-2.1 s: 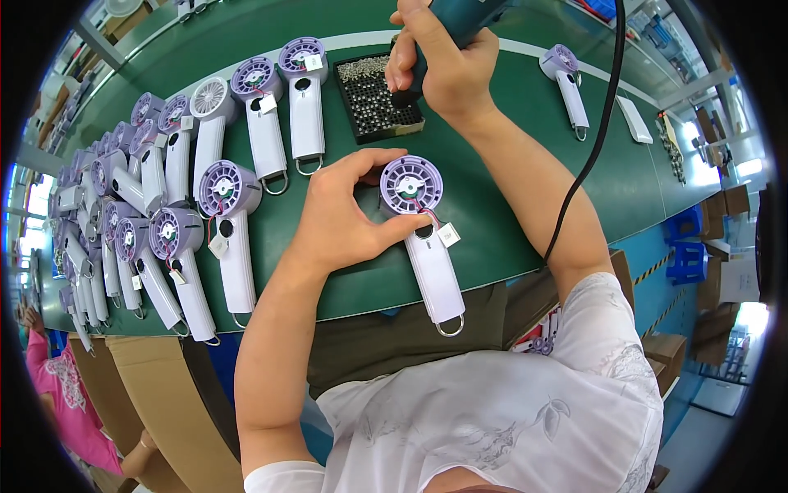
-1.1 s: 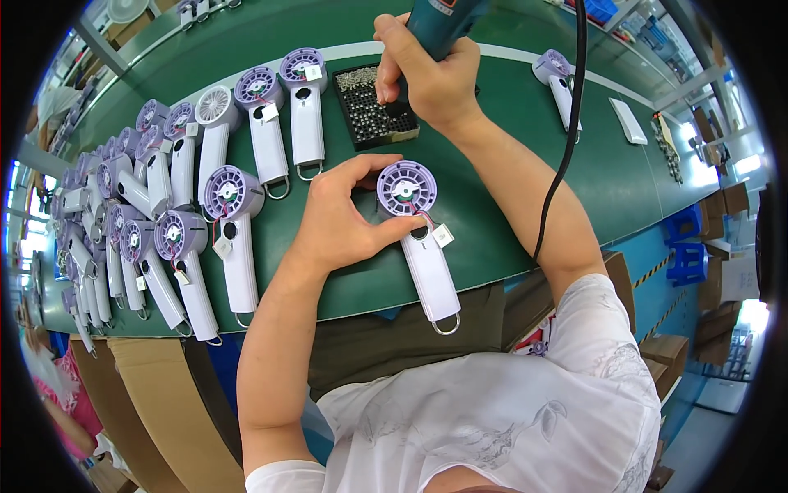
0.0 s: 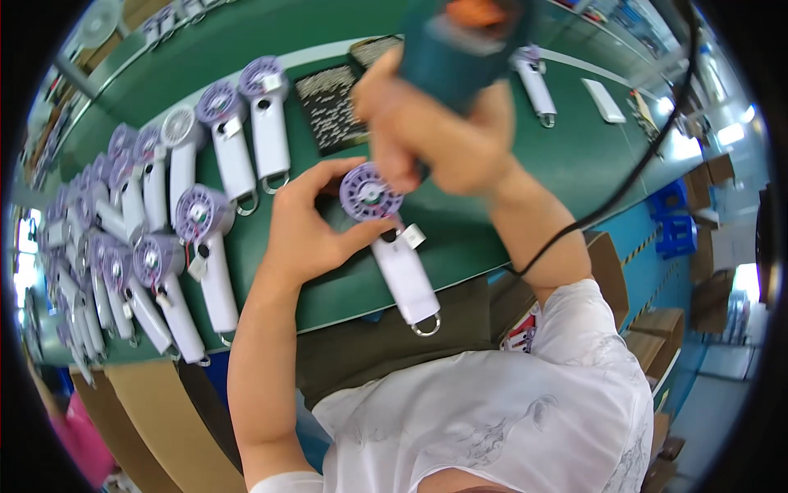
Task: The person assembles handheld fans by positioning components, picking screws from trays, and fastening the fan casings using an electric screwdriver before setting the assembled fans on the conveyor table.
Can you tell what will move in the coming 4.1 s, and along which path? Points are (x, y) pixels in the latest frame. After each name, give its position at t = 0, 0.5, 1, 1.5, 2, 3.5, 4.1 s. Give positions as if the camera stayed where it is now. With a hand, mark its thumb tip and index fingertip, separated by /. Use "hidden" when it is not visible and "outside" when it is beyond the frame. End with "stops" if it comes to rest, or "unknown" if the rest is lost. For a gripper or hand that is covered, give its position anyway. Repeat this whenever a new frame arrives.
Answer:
teal electric screwdriver: (453, 68) (404, 87) (604, 103) (460, 240) (516, 136) (562, 48) (372, 123)
white and purple handheld fan: (393, 246) (372, 245) (407, 217) (431, 211) (507, 128) hidden (532, 75)
white and purple handheld fan: (209, 261) (209, 261) (209, 261) (209, 261) (209, 261) (208, 255) (206, 244)
left hand: (387, 227)/(365, 169) (371, 223)/(350, 171) (403, 207)/(374, 156) (415, 208)/(375, 158) (375, 180)/(362, 161) (223, 262)/(188, 270) (187, 276)/(218, 212)
right hand: (358, 101)/(364, 120) (345, 152)/(353, 151) (522, 144)/(489, 101) (453, 265)/(460, 226) (514, 161)/(529, 152) (536, 23)/(505, 34) (333, 162)/(326, 160)

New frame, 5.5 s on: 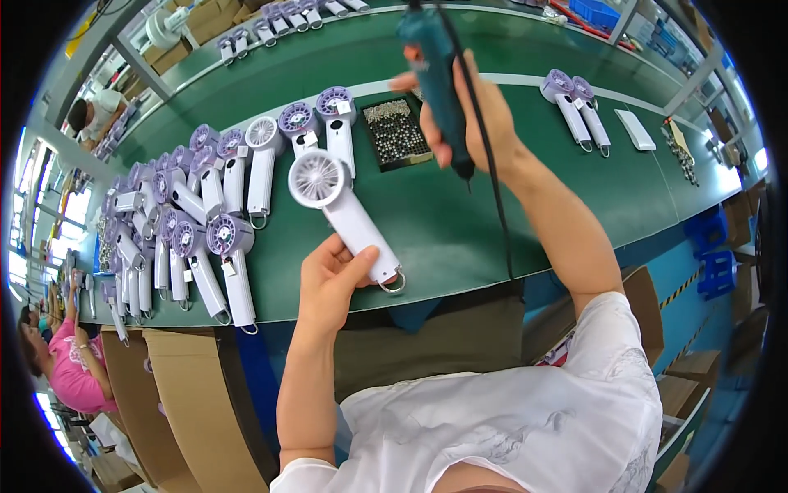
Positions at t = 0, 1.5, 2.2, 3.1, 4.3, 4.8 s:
teal electric screwdriver: (441, 89) (425, 72) (435, 62) (507, 184) (553, 113) (553, 117)
white and purple handheld fan: (347, 218) (372, 214) (378, 208) (376, 209) (411, 253) (413, 246)
left hand: (367, 246)/(372, 238) (392, 243)/(391, 235) (400, 233)/(400, 231) (395, 241)/(393, 230) (418, 294)/(371, 264) (414, 253)/(407, 177)
right hand: (469, 51)/(394, 82) (382, 65)/(389, 83) (404, 61)/(403, 63) (558, 169)/(490, 165) (577, 74)/(532, 59) (579, 76)/(540, 47)

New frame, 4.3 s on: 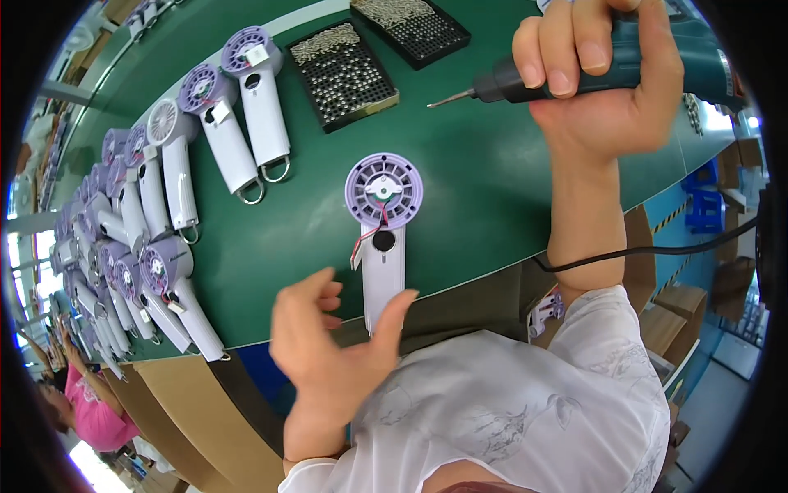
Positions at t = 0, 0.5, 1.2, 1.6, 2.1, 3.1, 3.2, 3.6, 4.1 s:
teal electric screwdriver: (616, 62) (596, 57) (603, 51) (558, 44) (507, 45) (455, 69) (417, 57) hidden outside
white and purple handheld fan: (383, 244) (384, 245) (397, 238) (408, 235) (411, 236) (448, 216) (429, 225) (421, 218) (432, 214)
left hand: (399, 296)/(332, 273) (388, 249)/(363, 141) (394, 215)/(365, 149) (407, 202)/(370, 140) (414, 206)/(376, 149) (432, 182)/(400, 152) (413, 180)/(392, 159) (428, 189)/(388, 140) (429, 179)/(394, 129)
right hand: (654, 14)/outside (639, 11)/outside (654, 26)/outside outside outside (340, 111)/(372, 115) (302, 146)/(335, 128) unknown

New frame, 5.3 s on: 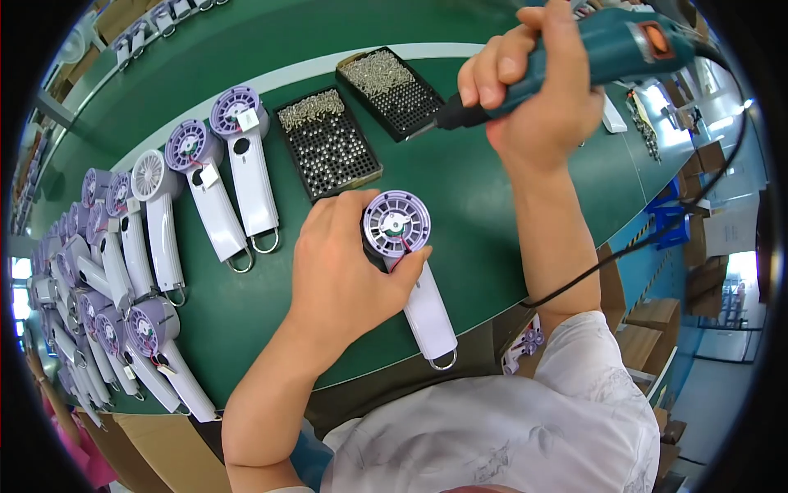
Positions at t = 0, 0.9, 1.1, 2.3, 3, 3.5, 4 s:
teal electric screwdriver: (566, 68) (577, 112) (559, 88) (427, 77) (457, 16) (405, 42) (393, 44)
right hand: (589, 30)/(556, 29) (565, 71)/(495, 47) (536, 48)/(471, 42) (331, 138)/(344, 98) (368, 5)/(358, 22) (324, 48)/(323, 62) (305, 65)/(319, 87)

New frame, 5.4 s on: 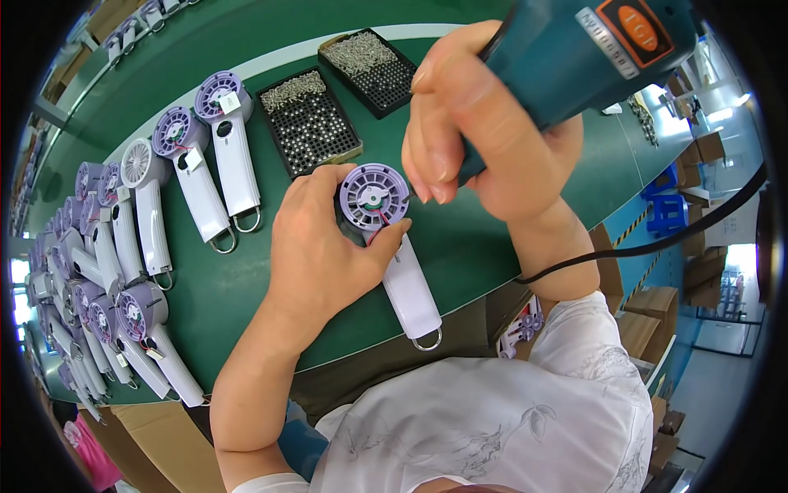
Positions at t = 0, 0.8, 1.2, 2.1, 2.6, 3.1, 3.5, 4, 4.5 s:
teal electric screwdriver: (560, 68) (441, 91) (431, 271) (512, 98) (542, 11) (442, 85) (336, 195) (338, 184) (401, 1)
white and purple handheld fan: hidden (385, 249) (395, 254) (496, 95) (501, 76) stops
white and purple handheld fan: (232, 149) (232, 149) (232, 149) (232, 149) (228, 139) (219, 143) (210, 245) (217, 278) (275, 246)
right hand: (449, 73)/(423, 88) (363, 167)/(362, 146) (425, 295)/(440, 241) (514, 133)/(529, 125) (492, 11)/(490, 17) (385, 110)/(356, 99) (317, 289)/(305, 258) (318, 246)/(315, 228) outside

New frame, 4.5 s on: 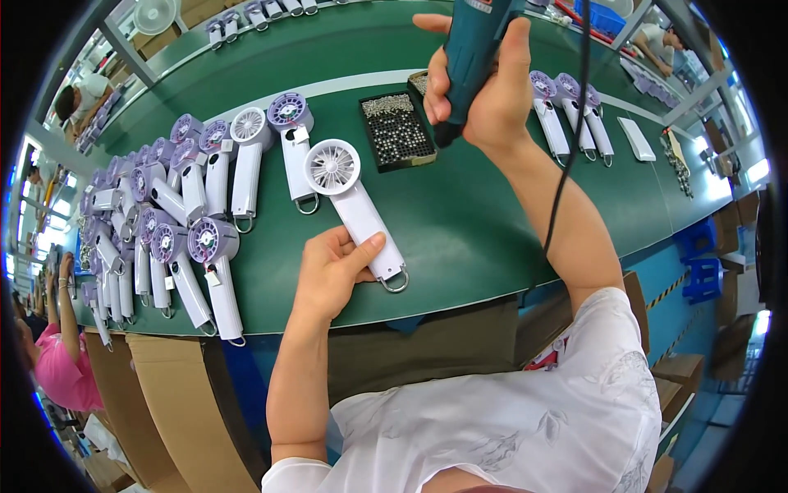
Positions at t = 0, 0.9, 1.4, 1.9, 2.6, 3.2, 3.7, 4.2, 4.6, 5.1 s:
teal electric screwdriver: (474, 52) (443, 68) (434, 68) (508, 95) (502, 244) (489, 255) (499, 285) (512, 96) (427, 146) (427, 142)
white and purple handheld fan: (356, 212) (360, 216) (361, 215) (363, 208) (366, 210) (368, 210) (363, 205) (357, 216) (378, 234) (399, 250)
left hand: (380, 233)/(381, 234) (385, 239)/(386, 242) (386, 238)/(386, 242) (391, 228)/(389, 237) (392, 227)/(388, 233) (394, 229)/(390, 235) (392, 224)/(386, 233) (373, 259)/(347, 258) (385, 269)/(360, 267) (389, 225)/(382, 157)
right hand: (505, 17)/(424, 23) (396, 49)/(395, 65) (386, 63)/(389, 82) (541, 77)/(471, 70) (505, 257)/(442, 223) (461, 284)/(426, 256) (402, 310)/(418, 274) (474, 87)/(454, 99) (408, 175)/(411, 180) (409, 172)/(417, 181)

